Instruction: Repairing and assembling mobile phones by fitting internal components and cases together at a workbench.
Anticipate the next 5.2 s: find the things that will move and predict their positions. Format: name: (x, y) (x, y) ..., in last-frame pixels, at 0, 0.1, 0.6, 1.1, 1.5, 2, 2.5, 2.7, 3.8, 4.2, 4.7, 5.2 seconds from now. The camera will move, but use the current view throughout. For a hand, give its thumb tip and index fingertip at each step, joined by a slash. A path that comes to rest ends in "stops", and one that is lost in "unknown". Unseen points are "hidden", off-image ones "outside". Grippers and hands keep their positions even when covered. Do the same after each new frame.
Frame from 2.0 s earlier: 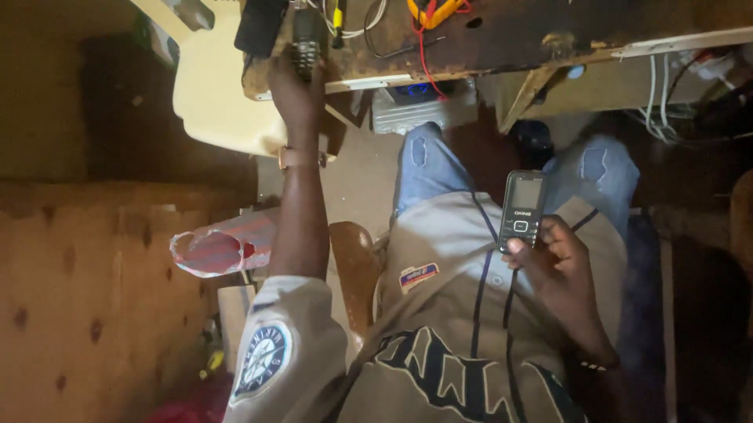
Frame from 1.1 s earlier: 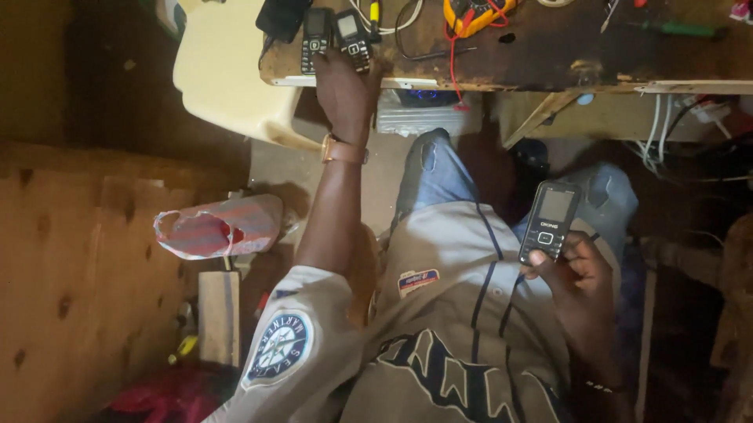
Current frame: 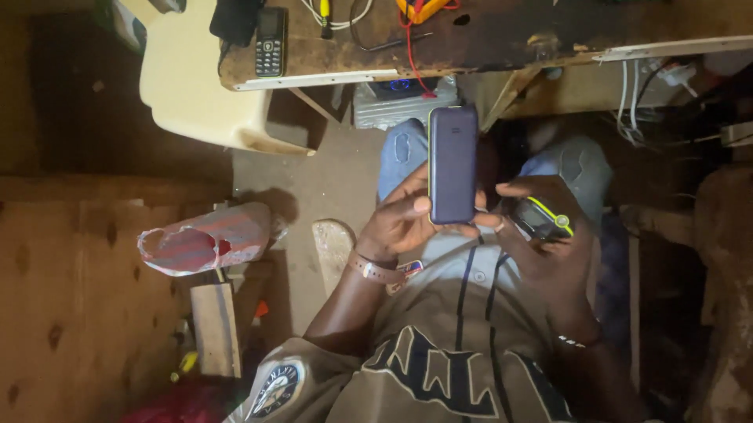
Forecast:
navy and lime keypad phone with white keys: (452, 166) (454, 168) (467, 174) (472, 173) (479, 176) (482, 184) (493, 191) (496, 199) (494, 219) (480, 209) stops
black and lime OKING keypad phone: (541, 219) (543, 223) (519, 243) (516, 238) (514, 249) (530, 226) (533, 210) (544, 199) (539, 196) (536, 215) (579, 226) (598, 229)
navy phone back cover: (453, 166) (455, 168) (473, 173) (479, 171) (487, 174) hidden hidden hidden (507, 222) (502, 210) (518, 216) (523, 214)
left hand: (426, 208)/(462, 159) (428, 211)/(461, 147) (471, 223)/(457, 122) (487, 216)/(456, 124) (492, 217)/(461, 123) (491, 226)/(468, 132) (503, 240)/(493, 141) (503, 242)/(500, 145) (499, 239)/(500, 162) (484, 225)/(492, 149) (460, 213)/(495, 156) (456, 214)/(494, 152)
right hand: (495, 216)/(508, 188) (492, 219)/(510, 186) (484, 227)/(495, 198) (493, 235)/(497, 206) (481, 240)/(499, 204) (493, 230)/(496, 200) (501, 218)/(512, 187) (507, 199)/(525, 156) (525, 205)/(521, 194) (498, 215)/(513, 173) (529, 224)/(539, 186) (543, 227)/(552, 186)

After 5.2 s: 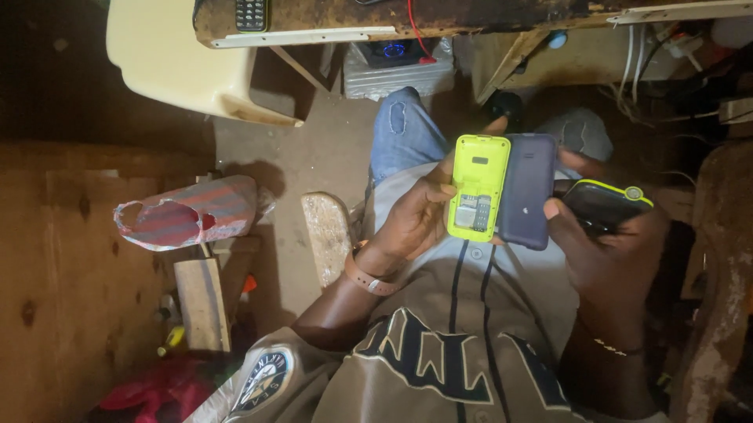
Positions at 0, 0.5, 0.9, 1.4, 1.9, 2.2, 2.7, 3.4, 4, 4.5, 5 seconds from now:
navy and lime keypad phone with white keys: (478, 188) (473, 183) (472, 181) (471, 181) (426, 155) (309, 49) outside outside hidden hidden outside
black and lime OKING keypad phone: (605, 207) (609, 207) (604, 208) (557, 223) (600, 205) (607, 207) (546, 205) (565, 197) (571, 176) (599, 201) (544, 173)
navy phone back cover: (527, 190) (528, 189) (525, 186) (481, 181) (442, 152) hidden hidden hidden hidden hidden hidden
left hand: (457, 189)/(498, 123) (457, 187)/(498, 121) (456, 183)/(495, 118) (462, 181)/(496, 120) (442, 146)/(444, 103) (324, 45)/(311, 17) outside outside outside outside outside
right hand: (547, 204)/(559, 160) (549, 202)/(568, 157) (545, 202)/(564, 162) (514, 217)/(530, 179) (546, 204)/(539, 186) (555, 209)/(549, 193) (538, 219)/(528, 184) (543, 212)/(549, 180) (558, 199)/(562, 158) (585, 224)/(587, 183) (542, 217)/(540, 148)

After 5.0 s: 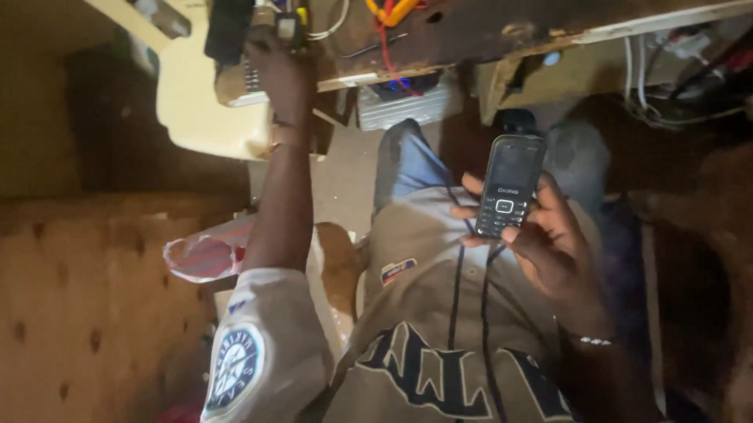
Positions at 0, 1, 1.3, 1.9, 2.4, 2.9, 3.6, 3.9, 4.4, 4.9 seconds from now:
navy and lime keypad phone with white keys: (288, 32) (255, 65) stops
black and lime OKING keypad phone: (509, 187) (461, 194) (457, 208) (461, 205) (462, 209) (465, 218) (477, 237) (482, 242) (488, 253) (450, 234)
left hand: (305, 50)/(270, 29) (462, 200)/(462, 135) (459, 216)/(459, 151) (464, 214)/(458, 152) (471, 229)/(458, 156) (469, 268)/(473, 166) (475, 283)/(489, 185) (475, 291)/(502, 192) (474, 273)/(505, 191) (461, 213)/(467, 177)
right hand: (508, 229)/(507, 163) (474, 252)/(476, 196) (480, 264)/(476, 216) (489, 261)/(476, 209) (502, 257)/(482, 215) (478, 269)/(474, 210) (492, 242)/(496, 188) (498, 232)/(499, 214) (513, 224)/(498, 209) (491, 241)/(492, 219)

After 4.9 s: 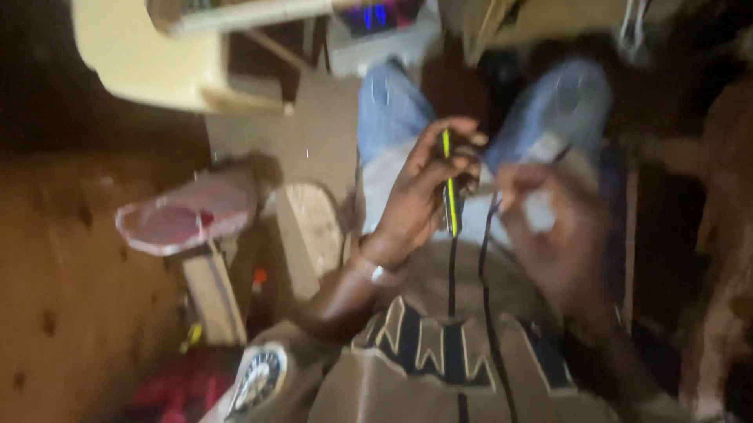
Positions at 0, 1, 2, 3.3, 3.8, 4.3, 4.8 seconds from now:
black and lime OKING keypad phone: (452, 183) (456, 166) (456, 179) (446, 173) stops
dark grey phone back cover: hidden (477, 166) (507, 157) (480, 149) (476, 152) (476, 153) (482, 153)
left hand: (466, 159)/(470, 118) (481, 207)/(462, 80) (434, 191)/(482, 68) (431, 197)/(444, 70) (429, 194)/(440, 71) (431, 196)/(440, 71) (435, 200)/(443, 72)
right hand: (502, 190)/(503, 165) (494, 217)/(488, 172) (543, 227)/(507, 190) (469, 226)/(467, 209) (463, 226)/(462, 208) (465, 228)/(464, 208) (478, 220)/(470, 213)

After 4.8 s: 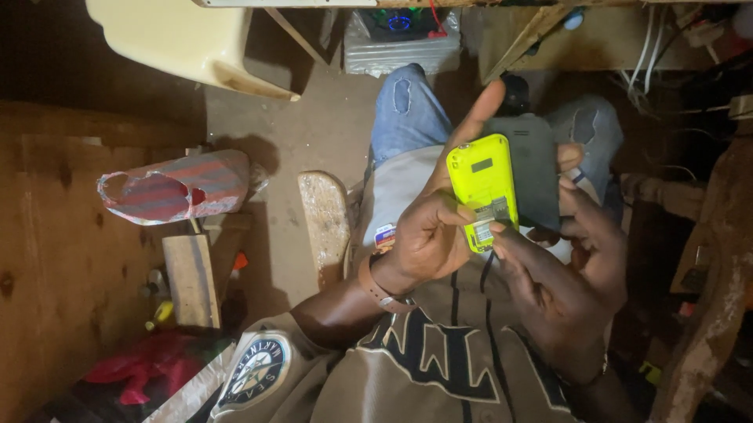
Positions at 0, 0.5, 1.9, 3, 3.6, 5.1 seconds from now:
black and lime OKING keypad phone: (484, 193) (483, 193) (478, 201) (469, 188) (475, 194) (530, 159)
dark grey phone back cover: (528, 174) (528, 175) (525, 182) (512, 161) (517, 166) outside
left hand: (477, 213)/(496, 90) (477, 214)/(497, 89) (472, 223)/(480, 100) (456, 200)/(468, 80) (436, 195)/(477, 82) outside
right hand: (506, 239)/(501, 230) (503, 238)/(503, 228) (504, 243)/(505, 238) (471, 256)/(500, 222) (475, 255)/(531, 208) (535, 224)/(541, 202)

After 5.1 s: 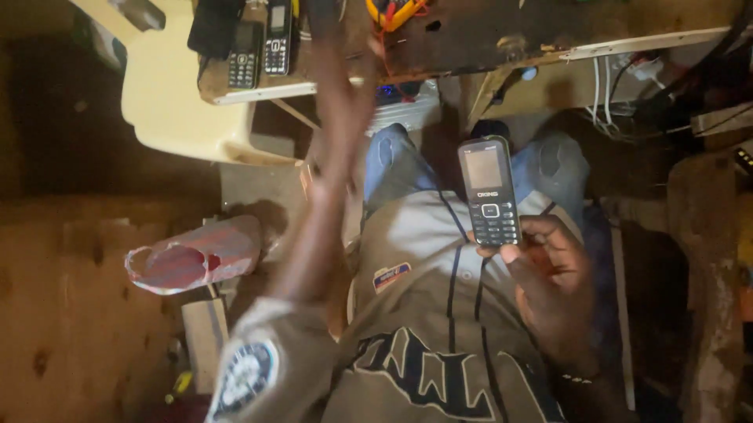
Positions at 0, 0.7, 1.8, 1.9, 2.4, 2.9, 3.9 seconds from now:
black and lime OKING keypad phone: (489, 193) (463, 207) (479, 225) (478, 223) (484, 231) (487, 240) (469, 231)
left hand: (364, 49)/(353, 20) (481, 203)/(466, 158) (486, 268)/(481, 166) (493, 269)/(482, 166) (484, 269)/(484, 171) (482, 280)/(494, 187) (445, 246)/(486, 191)
right hand: (503, 248)/(507, 228) (479, 260)/(483, 239) (488, 258)/(501, 262) (482, 261)/(493, 243) (486, 252)/(496, 190) (508, 229)/(508, 212) (486, 246)/(487, 219)

